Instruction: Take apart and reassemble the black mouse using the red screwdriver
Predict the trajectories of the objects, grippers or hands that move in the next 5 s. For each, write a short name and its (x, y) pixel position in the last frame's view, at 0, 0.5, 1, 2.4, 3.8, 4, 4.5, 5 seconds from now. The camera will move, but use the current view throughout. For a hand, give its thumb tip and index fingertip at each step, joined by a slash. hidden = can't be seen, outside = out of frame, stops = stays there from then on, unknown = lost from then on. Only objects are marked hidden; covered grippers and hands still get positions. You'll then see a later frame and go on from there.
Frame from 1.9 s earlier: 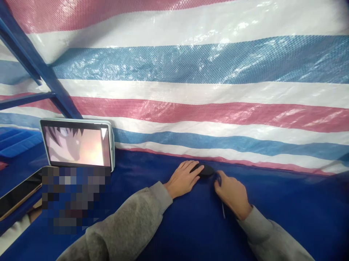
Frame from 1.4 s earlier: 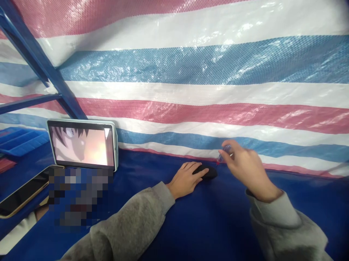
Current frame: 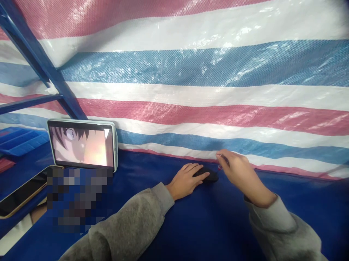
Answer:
right hand: (219, 156)/(216, 158) (225, 157)/(216, 151) stops

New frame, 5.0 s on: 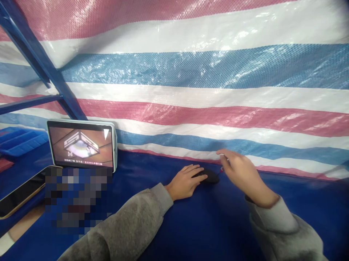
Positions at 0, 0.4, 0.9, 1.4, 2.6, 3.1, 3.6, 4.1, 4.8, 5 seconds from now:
right hand: (223, 157)/(216, 154) (226, 159)/(216, 154) (225, 159)/(215, 153) (225, 158)/(215, 154) (224, 159)/(217, 153) (224, 157)/(218, 153) (225, 158)/(218, 153) (225, 158)/(218, 153) (222, 155)/(225, 153) (224, 158)/(223, 150)

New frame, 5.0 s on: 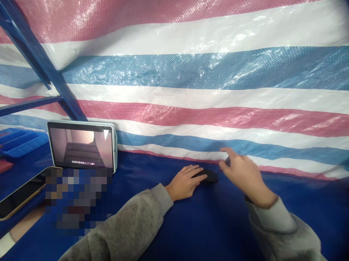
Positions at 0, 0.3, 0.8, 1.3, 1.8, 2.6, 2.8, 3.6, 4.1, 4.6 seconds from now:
red screwdriver: (226, 162) (226, 163) (224, 164) (224, 164) (225, 162) (220, 178) (213, 188) (204, 202) stops
black mouse top shell: (207, 179) (207, 179) (207, 179) (207, 179) (206, 178) (205, 176) (204, 175) (201, 175) (203, 178) (205, 179)
black mouse base: (208, 175) (208, 175) (208, 175) (208, 175) (207, 174) (205, 172) (204, 171) (201, 181) (202, 183) (203, 184)
right hand: (223, 158)/(222, 151) (223, 159)/(221, 152) (222, 158)/(222, 152) (223, 158)/(223, 154) (223, 159)/(223, 153) (223, 172)/(219, 171) (218, 184)/(212, 185) (204, 181)/(202, 167) stops

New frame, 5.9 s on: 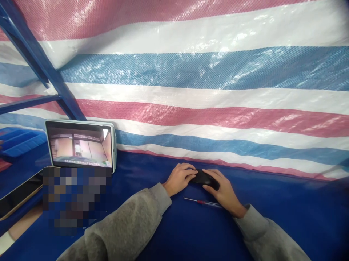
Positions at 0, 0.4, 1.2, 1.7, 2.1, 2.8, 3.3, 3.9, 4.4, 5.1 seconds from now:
black mouse top shell: (204, 179) (204, 178) (203, 171) (203, 168) (203, 167) (202, 164) stops
green and brown circuit board: hidden hidden (199, 181) (199, 181) (199, 181) (203, 172) (203, 172) (204, 170) stops
left hand: (195, 174)/(200, 173) (201, 184)/(202, 169) (195, 171)/(196, 162) (195, 178)/(198, 166) (196, 180)/(197, 175) (202, 175)/(201, 168) (202, 176)/(202, 168) (201, 175)/(200, 164) (201, 174)/(199, 164) (201, 175)/(203, 166)
right hand: (204, 184)/(202, 170) (204, 184)/(202, 171) (212, 173)/(212, 165) (213, 173)/(209, 166) (213, 173)/(210, 166) (209, 179)/(209, 166) (207, 178)/(208, 166) (210, 176)/(210, 165) (211, 177)/(212, 164) (214, 174)/(209, 178)

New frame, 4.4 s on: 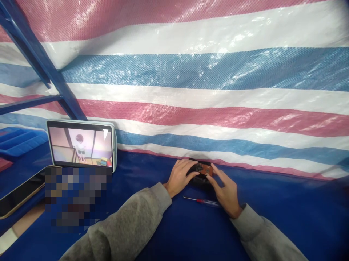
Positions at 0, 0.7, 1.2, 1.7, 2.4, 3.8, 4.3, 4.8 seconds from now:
green and brown circuit board: (203, 169) (205, 169) (204, 172) (202, 170) (202, 171) (203, 171) (199, 179) (198, 179)
left hand: (200, 174)/(198, 163) (200, 174)/(202, 166) (201, 177)/(202, 165) (199, 174)/(200, 164) (200, 175)/(201, 164) (199, 175)/(201, 168) (196, 181)/(197, 175) (195, 180)/(197, 175)
right hand: (210, 176)/(211, 164) (213, 174)/(208, 177) (212, 175)/(210, 183) (208, 177)/(208, 166) (208, 176)/(209, 166) (210, 176)/(208, 181) (219, 173)/(214, 178) (218, 173)/(213, 179)

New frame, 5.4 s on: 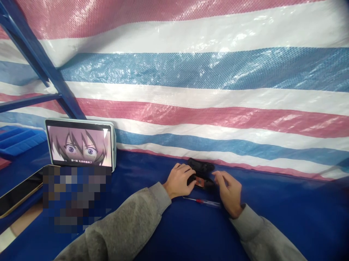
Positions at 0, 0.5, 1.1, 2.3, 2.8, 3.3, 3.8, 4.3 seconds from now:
black mouse top shell: (201, 166) (203, 168) (202, 164) (205, 172) (204, 173) (205, 177) (203, 178) (202, 178)
left hand: (196, 182)/(196, 175) (195, 181)/(194, 177) (195, 172)/(193, 160) (202, 184)/(196, 163) (201, 185)/(198, 161) (199, 189)/(200, 164) stops
right hand: (217, 173)/(213, 176) (208, 172)/(208, 167) (211, 173)/(211, 167) (220, 171)/(215, 166) (208, 179)/(210, 167) (207, 182)/(207, 169) (204, 184)/(203, 170) (204, 184)/(200, 171)

